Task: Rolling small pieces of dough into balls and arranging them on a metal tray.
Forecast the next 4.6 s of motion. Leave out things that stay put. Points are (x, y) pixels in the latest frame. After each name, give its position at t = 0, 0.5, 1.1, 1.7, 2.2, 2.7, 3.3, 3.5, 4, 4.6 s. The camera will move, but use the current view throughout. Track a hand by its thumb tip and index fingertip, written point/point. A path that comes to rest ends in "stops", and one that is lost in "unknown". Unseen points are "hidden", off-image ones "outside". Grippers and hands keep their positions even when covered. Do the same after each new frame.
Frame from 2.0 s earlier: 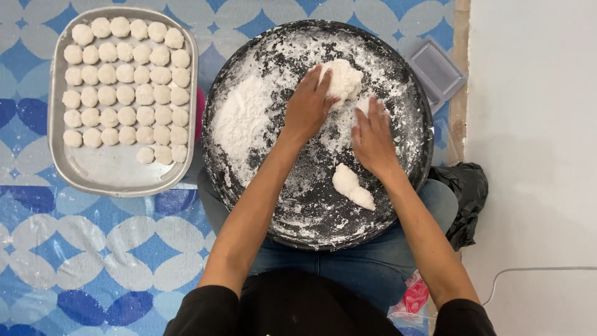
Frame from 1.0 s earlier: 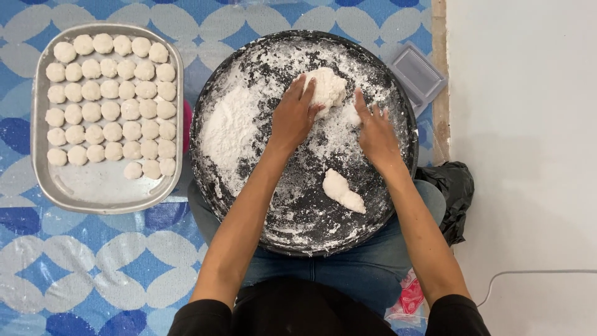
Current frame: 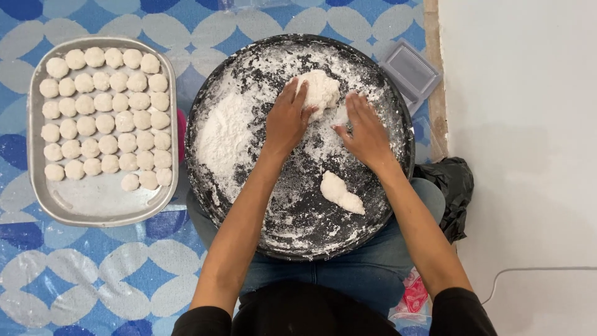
small dough ball: (341, 115) (343, 113) (326, 120) (319, 142) (313, 159) (316, 151) (308, 144) (305, 142) (299, 137) (315, 150)
left hand: (315, 105)/(305, 82) (314, 106)/(305, 83) (311, 106)/(304, 82) (308, 109)/(305, 86) (310, 109)/(308, 84) (324, 166)/(318, 142) (322, 147)/(299, 122) (333, 167)/(319, 143) (315, 159)/(296, 136) (307, 148)/(308, 144)
right hand: (333, 123)/(348, 97) (337, 137)/(343, 118) (331, 133)/(344, 110) (268, 193)/(271, 161) (299, 176)/(318, 147) (338, 190)/(352, 163) (335, 184)/(346, 156) (337, 186)/(350, 161) (339, 186)/(352, 161) (319, 162)/(318, 141)

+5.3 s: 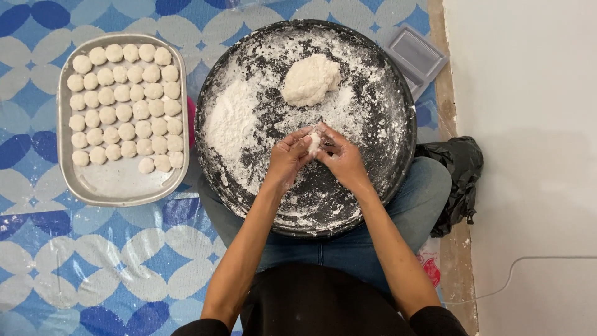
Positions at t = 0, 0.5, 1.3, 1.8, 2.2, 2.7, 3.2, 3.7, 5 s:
small dough ball: (314, 142) (352, 121) (320, 110) (320, 110) (309, 116) (291, 118) (293, 125) hidden hidden
left hand: (307, 137)/(307, 130) (295, 140)/(297, 130) (311, 156)/(304, 133) (312, 157)/(304, 134) (311, 157)/(301, 128) (310, 141)/(289, 118) (313, 146)/(289, 123) (282, 143)/(273, 114) (262, 158)/(273, 130)
right hand: (313, 154)/(322, 125) (353, 128)/(349, 118) (349, 143)/(359, 128) (325, 146)/(329, 129) (305, 142)/(310, 123) (336, 158)/(332, 143) (334, 158)/(332, 139) (286, 146)/(289, 121) (296, 153)/(300, 126)

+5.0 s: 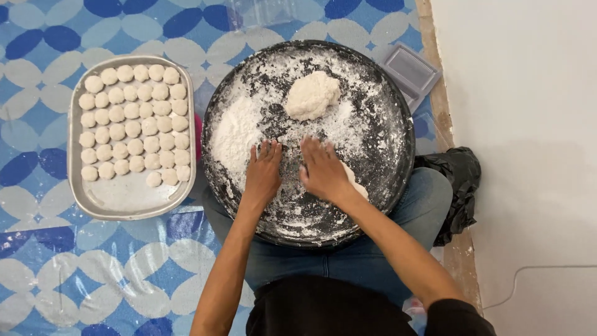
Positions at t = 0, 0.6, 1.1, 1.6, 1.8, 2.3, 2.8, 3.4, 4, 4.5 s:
small dough ball: hidden hidden (300, 152) (305, 148) (307, 146) (312, 142) (318, 155) (319, 164) (322, 165) (325, 157)
left hand: (268, 172)/(278, 145) (267, 171)/(278, 144) (299, 164)/(293, 142) (325, 156)/(300, 131) (324, 157)/(304, 134) (306, 151)/(314, 137) (317, 160)/(319, 147) (323, 168)/(316, 144) (321, 174)/(312, 136) (319, 167)/(309, 138)
right hand: (302, 167)/(305, 141) (302, 174)/(298, 146) (317, 162)/(320, 132) (342, 169)/(344, 142) (343, 169)/(346, 142) (347, 167)/(347, 141) (344, 168)/(343, 143) (320, 178)/(328, 143) (318, 170)/(316, 150) (327, 153)/(330, 145)

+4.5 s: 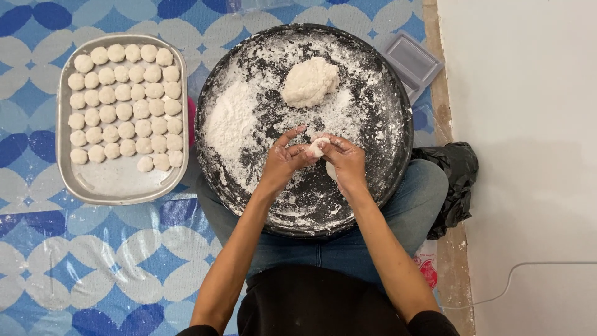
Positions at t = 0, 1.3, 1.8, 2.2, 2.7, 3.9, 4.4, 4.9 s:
small dough ball: (318, 147) (311, 149) (306, 155) (310, 149) (316, 149) (311, 157) (307, 154) (300, 154)
left hand: (311, 158)/(302, 128) (312, 157)/(296, 131) (306, 152)/(293, 134) (307, 153)/(294, 137) (308, 152)/(293, 127) (308, 165)/(293, 135) (309, 158)/(303, 147) (298, 147)/(297, 137)
right hand: (320, 144)/(324, 136) (315, 151)/(318, 144) (310, 152)/(313, 147) (317, 145)/(320, 140) (316, 146)/(319, 138) (308, 155)/(313, 144) (313, 152)/(319, 138) (320, 152)/(320, 144)

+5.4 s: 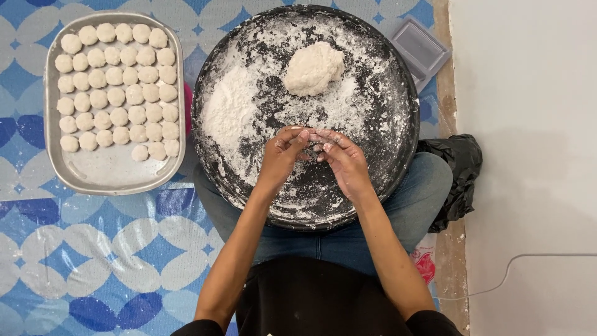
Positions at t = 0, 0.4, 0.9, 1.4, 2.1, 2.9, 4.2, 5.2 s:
left hand: (307, 133)/(312, 131) (312, 149)/(313, 143) (311, 151)/(290, 111) (307, 152)/(297, 128) (311, 151)/(297, 126) (300, 136)/(298, 125) (305, 138)/(298, 127) (297, 137)/(292, 129)
right hand: (326, 146)/(320, 131) (329, 154)/(329, 122) (315, 145)/(318, 128) (302, 154)/(306, 136) (309, 147)/(310, 136) (316, 140)/(325, 124) (314, 143)/(320, 136) (308, 141)/(315, 131)

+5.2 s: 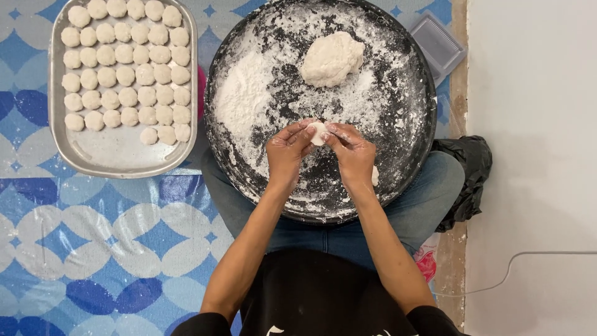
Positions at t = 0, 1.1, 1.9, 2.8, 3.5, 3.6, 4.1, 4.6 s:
small dough ball: (318, 133) (306, 129) (173, 138) (128, 145) (131, 136) stops
elongated dough piece: (370, 173) (370, 173) (370, 173) (370, 173) (360, 164) (357, 163) (342, 162) (321, 155)
left hand: (312, 131)/(306, 122) (303, 134)/(297, 119) (172, 144)/(157, 134) (121, 150)/(119, 139) (152, 149)/(149, 136) (153, 150)/(146, 134) (334, 168)/(323, 136) (322, 153)/(316, 140)
right hand: (323, 135)/(330, 126) (313, 132)/(319, 124) (180, 138)/(184, 131) (180, 154)/(174, 132) (361, 157)/(363, 142) (356, 165)/(363, 144) (343, 169)/(346, 152) (349, 172)/(350, 152)

